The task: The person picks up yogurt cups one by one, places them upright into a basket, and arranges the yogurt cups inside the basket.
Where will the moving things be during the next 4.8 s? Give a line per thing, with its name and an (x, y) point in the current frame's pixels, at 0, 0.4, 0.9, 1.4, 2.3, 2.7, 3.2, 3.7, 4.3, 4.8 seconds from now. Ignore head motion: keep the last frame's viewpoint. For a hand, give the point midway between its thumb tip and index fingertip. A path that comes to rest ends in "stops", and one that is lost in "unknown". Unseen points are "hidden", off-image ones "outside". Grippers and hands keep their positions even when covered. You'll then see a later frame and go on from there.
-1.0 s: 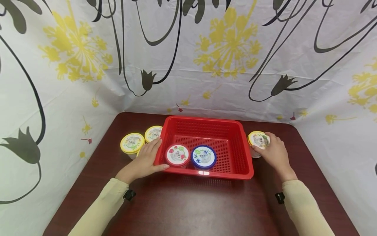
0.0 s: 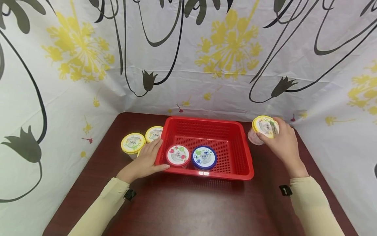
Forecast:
yogurt cup with yellow lid: (263, 129) (255, 129) (238, 135) (233, 145) (229, 158) stops
right hand: (269, 126) (260, 126) (244, 133) (237, 144) (233, 157) (232, 158) (231, 158) (231, 160) (236, 155) (238, 159)

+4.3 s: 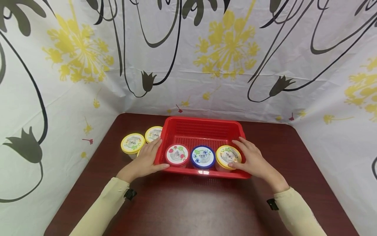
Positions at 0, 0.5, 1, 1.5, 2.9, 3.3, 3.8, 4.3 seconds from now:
left hand: (168, 153) (168, 154) (164, 148) (143, 139) (137, 143) stops
right hand: (235, 154) (237, 157) (237, 158) (236, 158) (238, 157) (240, 157) stops

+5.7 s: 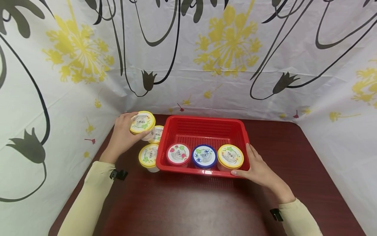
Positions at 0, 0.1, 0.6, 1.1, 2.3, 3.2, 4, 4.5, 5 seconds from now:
yogurt cup with yellow lid: (143, 125) (145, 124) (154, 122) (171, 120) (180, 127) (183, 130) (183, 133) stops
left hand: (146, 123) (148, 122) (158, 119) (174, 117) (185, 125) (188, 128) (188, 132) stops

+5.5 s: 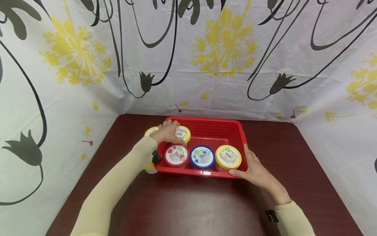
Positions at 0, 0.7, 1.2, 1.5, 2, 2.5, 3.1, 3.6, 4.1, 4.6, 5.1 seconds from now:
yogurt cup with yellow lid: (150, 164) (150, 164) (150, 164) (150, 164) (150, 164) (147, 158) (147, 157) (145, 155) (142, 154) (141, 146) (143, 137)
left hand: (185, 134) (182, 123) (177, 129) (169, 132) (154, 145) (153, 155) (154, 157) (151, 154) (146, 151) (145, 143) (147, 136)

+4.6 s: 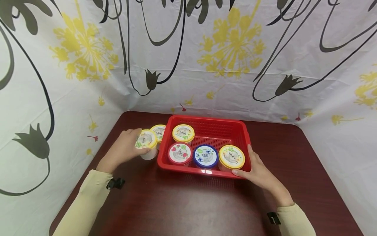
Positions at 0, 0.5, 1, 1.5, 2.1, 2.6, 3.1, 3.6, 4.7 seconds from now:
yogurt cup with yellow lid: (147, 143) (149, 135) (153, 132) (164, 129) (174, 129) (183, 128) (191, 128) (198, 126) (206, 129)
left hand: (149, 141) (152, 134) (156, 131) (167, 128) (177, 128) (187, 127) (195, 127) (202, 125) (211, 128)

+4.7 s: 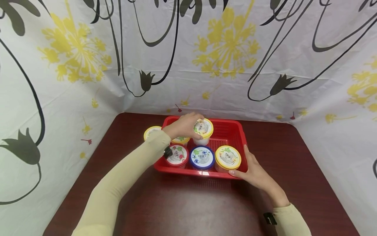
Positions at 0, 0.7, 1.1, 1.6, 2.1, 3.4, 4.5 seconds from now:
left hand: (207, 129) (208, 134) (207, 135) (208, 135) (207, 136) (195, 124) (160, 127)

